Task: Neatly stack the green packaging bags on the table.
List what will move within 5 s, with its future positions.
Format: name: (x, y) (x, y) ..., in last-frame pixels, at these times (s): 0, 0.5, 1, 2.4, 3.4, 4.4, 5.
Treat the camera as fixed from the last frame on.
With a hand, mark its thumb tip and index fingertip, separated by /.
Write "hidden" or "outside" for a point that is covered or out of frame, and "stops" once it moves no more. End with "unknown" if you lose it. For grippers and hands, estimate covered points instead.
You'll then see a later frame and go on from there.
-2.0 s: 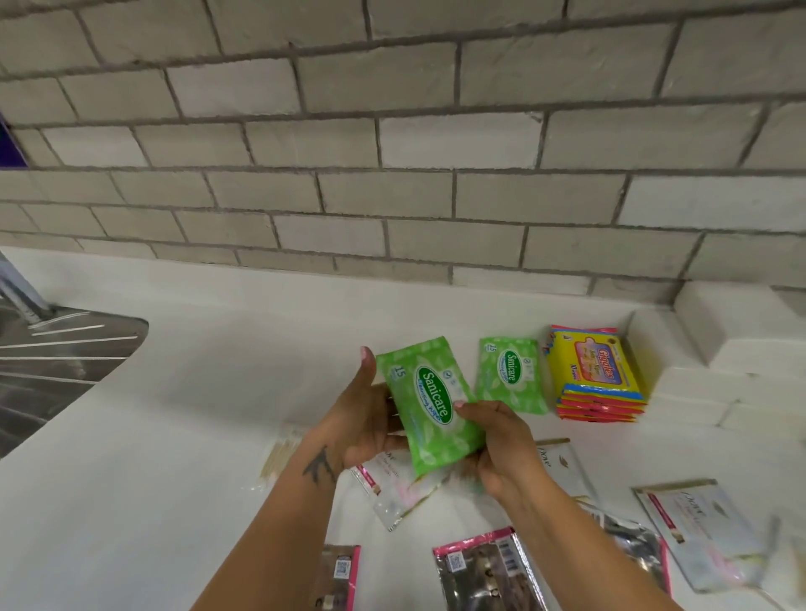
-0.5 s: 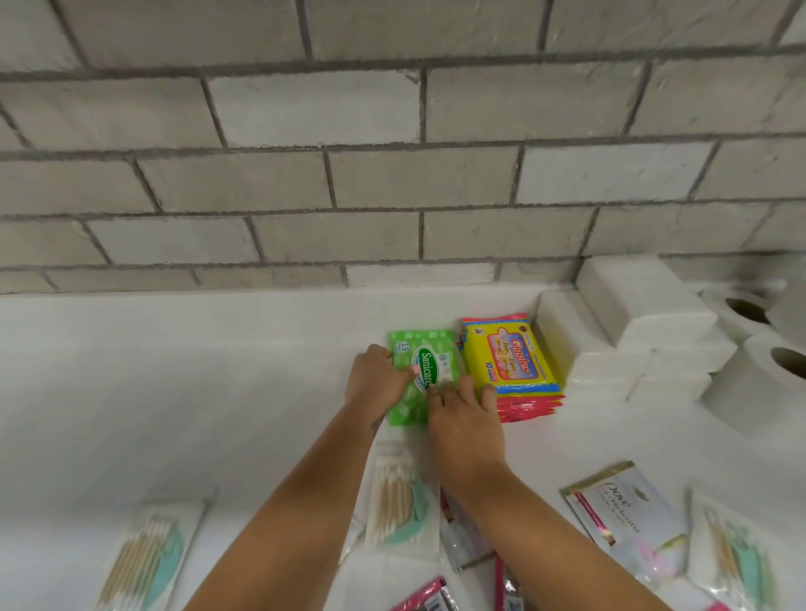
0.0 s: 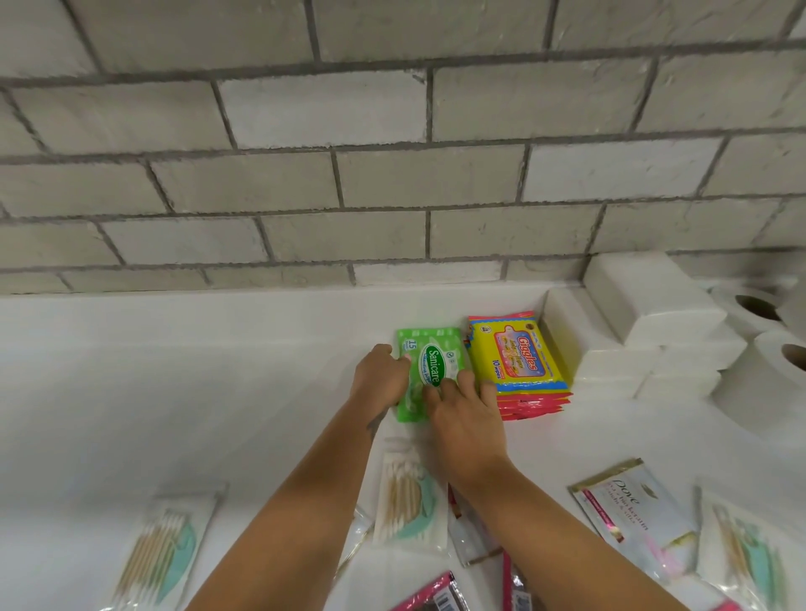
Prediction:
green Sanicare wipes pack: hidden hidden outside outside outside (427, 355) (429, 354)
left hand: (405, 352)/(385, 344) (404, 354)/(388, 338) (493, 363)/(484, 329) outside (789, 450)/(765, 435) (410, 343)/(411, 364) (413, 355)/(412, 361)
right hand: (440, 448)/(442, 418) (441, 459)/(433, 414) (515, 441)/(526, 375) outside (784, 545)/outside (485, 423)/(453, 380) (447, 388)/(433, 349)

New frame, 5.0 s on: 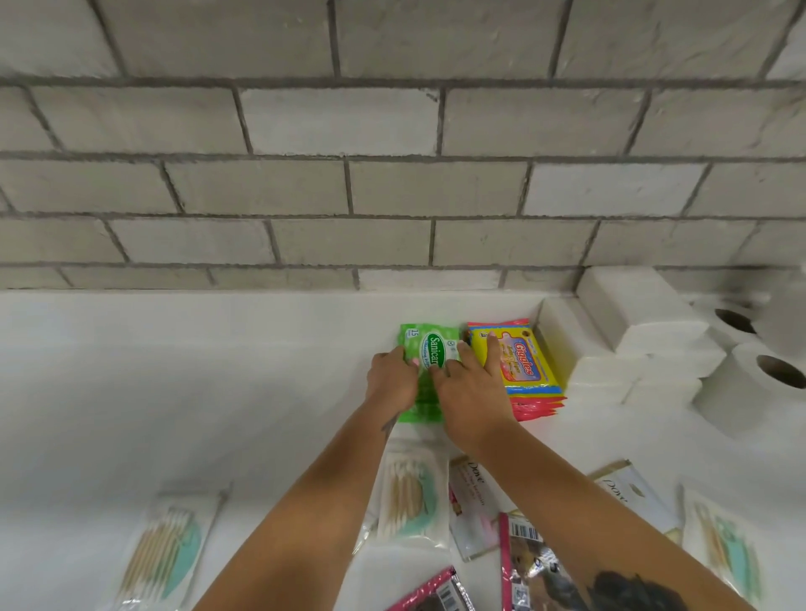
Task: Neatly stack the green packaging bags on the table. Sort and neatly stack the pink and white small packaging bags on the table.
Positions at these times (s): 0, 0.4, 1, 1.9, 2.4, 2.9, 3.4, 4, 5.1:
pink-edged Dove sachet with silver back: (538, 566) (538, 566) (538, 566) (563, 568) outside outside outside outside hidden
pink-edged Dove sachet with silver back: (435, 596) (435, 596) (435, 596) (435, 596) outside outside outside outside outside
left hand: (414, 358)/(412, 364) (414, 356)/(399, 332) (465, 447)/(461, 416) (477, 545)/(480, 513) outside/(398, 570) outside outside outside outside
right hand: (447, 391)/(434, 353) (455, 397)/(436, 359) (559, 476)/(545, 434) (585, 578)/(584, 566) outside outside/(582, 594) outside/(583, 607) outside outside

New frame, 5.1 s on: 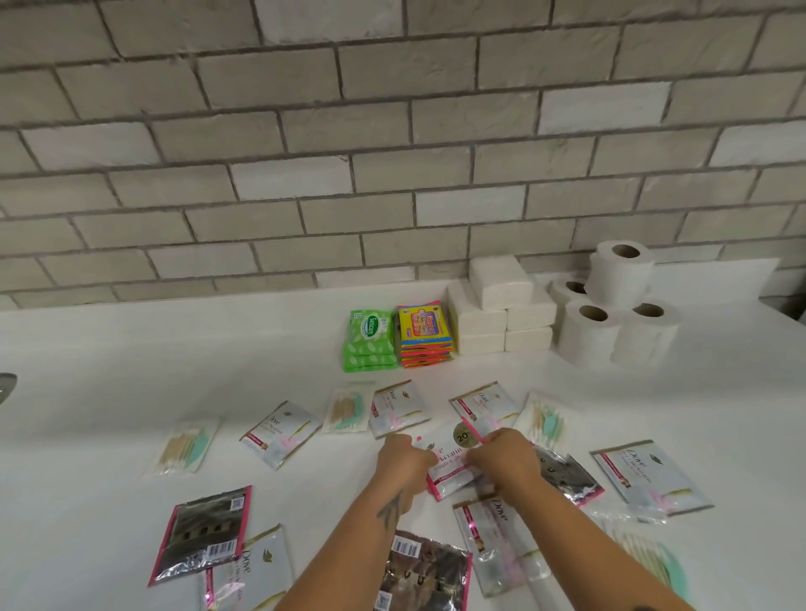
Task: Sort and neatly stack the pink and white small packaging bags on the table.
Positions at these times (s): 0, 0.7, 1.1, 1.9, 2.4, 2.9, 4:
pink-edged Dove sachet with silver back: (450, 459) (432, 430) (432, 434) (307, 356) (320, 334) (321, 333) (323, 341)
left hand: (437, 457)/(423, 447) (423, 433)/(417, 419) (414, 441)/(409, 420) (307, 366)/(307, 368) (303, 343)/(296, 342) (312, 356)/(307, 343) (380, 372)/(379, 357)
right hand: (464, 457)/(477, 457) (439, 434)/(449, 438) (444, 441)/(444, 424) (331, 422)/(312, 385) (337, 385)/(330, 367) (326, 350)/(321, 338) (399, 405)/(396, 394)

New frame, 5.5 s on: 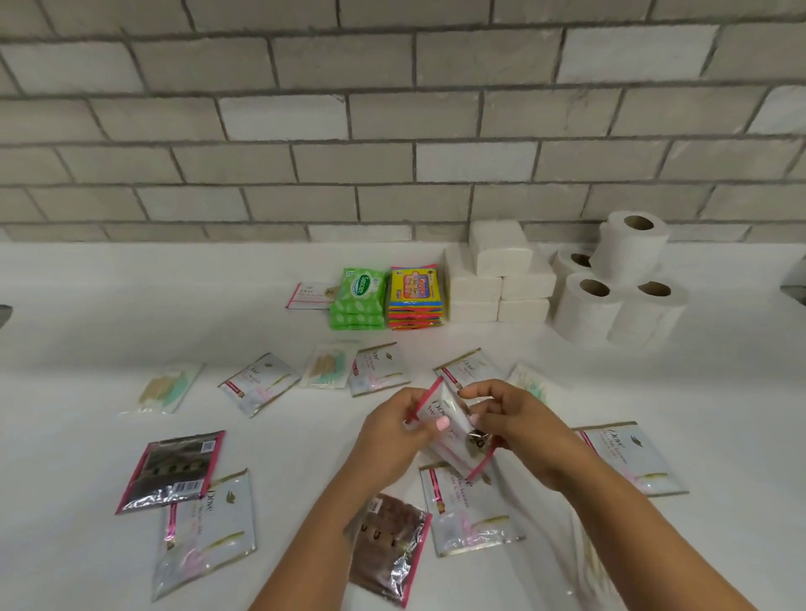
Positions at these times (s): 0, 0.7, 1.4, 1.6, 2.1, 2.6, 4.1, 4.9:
pink-edged Dove sachet with silver back: (452, 428) (347, 426) (320, 447) (341, 457) hidden hidden hidden hidden
pink-edged Dove sachet with silver back: (388, 547) (388, 547) (378, 450) (358, 428) (352, 426) (362, 420) (298, 279) (309, 292)
left hand: (447, 420)/(441, 403) (348, 415)/(341, 410) (308, 432)/(317, 430) (301, 414)/(336, 431) (342, 418)/(342, 402) (350, 433)/(344, 407) (293, 288)/(294, 287) (305, 316)/(305, 284)
right hand: (472, 421)/(459, 401) (387, 434)/(405, 418) (372, 454)/(380, 440) (378, 444)/(348, 422) (375, 432)/(388, 373) (379, 422)/(372, 407) (328, 305)/(314, 295) (313, 300)/(323, 295)

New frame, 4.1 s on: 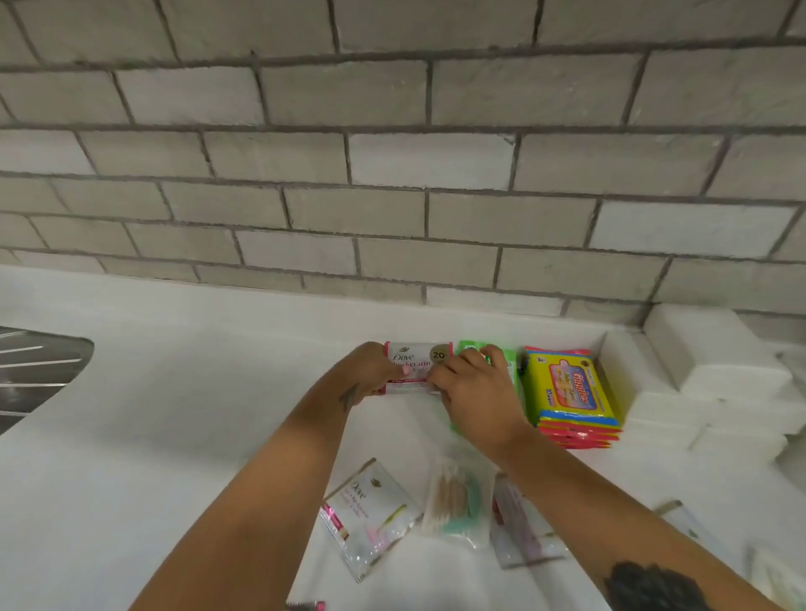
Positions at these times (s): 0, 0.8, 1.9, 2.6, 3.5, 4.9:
pink-edged Dove sachet with silver back: (307, 606) (307, 606) (307, 606) outside (302, 587) (399, 401)
left hand: (410, 372)/(406, 366) (413, 401)/(410, 353) (381, 410)/(383, 367) outside/(268, 588) (287, 604)/(268, 572) (354, 401)/(378, 410)
right hand: (455, 403)/(440, 390) (426, 383)/(436, 374) (417, 397)/(411, 379) outside/(304, 578) (313, 588)/(315, 583) (406, 394)/(417, 366)

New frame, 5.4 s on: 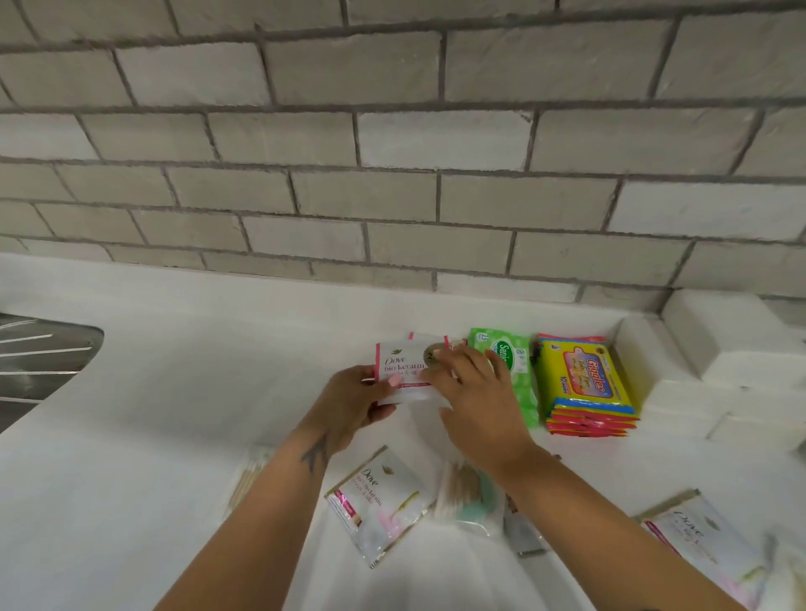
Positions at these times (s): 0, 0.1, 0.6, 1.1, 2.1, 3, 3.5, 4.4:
pink-edged Dove sachet with silver back: (411, 369) (419, 359) (427, 347) (429, 352) stops
white Dove sachet with gold edges: (380, 503) (380, 503) (380, 503) (380, 503) (388, 508) (368, 478) (352, 383) (366, 344)
left hand: (400, 377)/(399, 374) (408, 362)/(405, 361) (414, 346)/(401, 336) (414, 351)/(412, 331) (390, 505)/(350, 453) (347, 460)/(347, 421) (334, 390)/(346, 363) (349, 356)/(360, 331)
right hand: (449, 417)/(426, 375) (450, 392)/(431, 370) (452, 352)/(434, 342) (444, 362)/(446, 350) (433, 401)/(435, 361) (410, 521)/(390, 496) (367, 431)/(368, 427) (369, 375)/(366, 349)

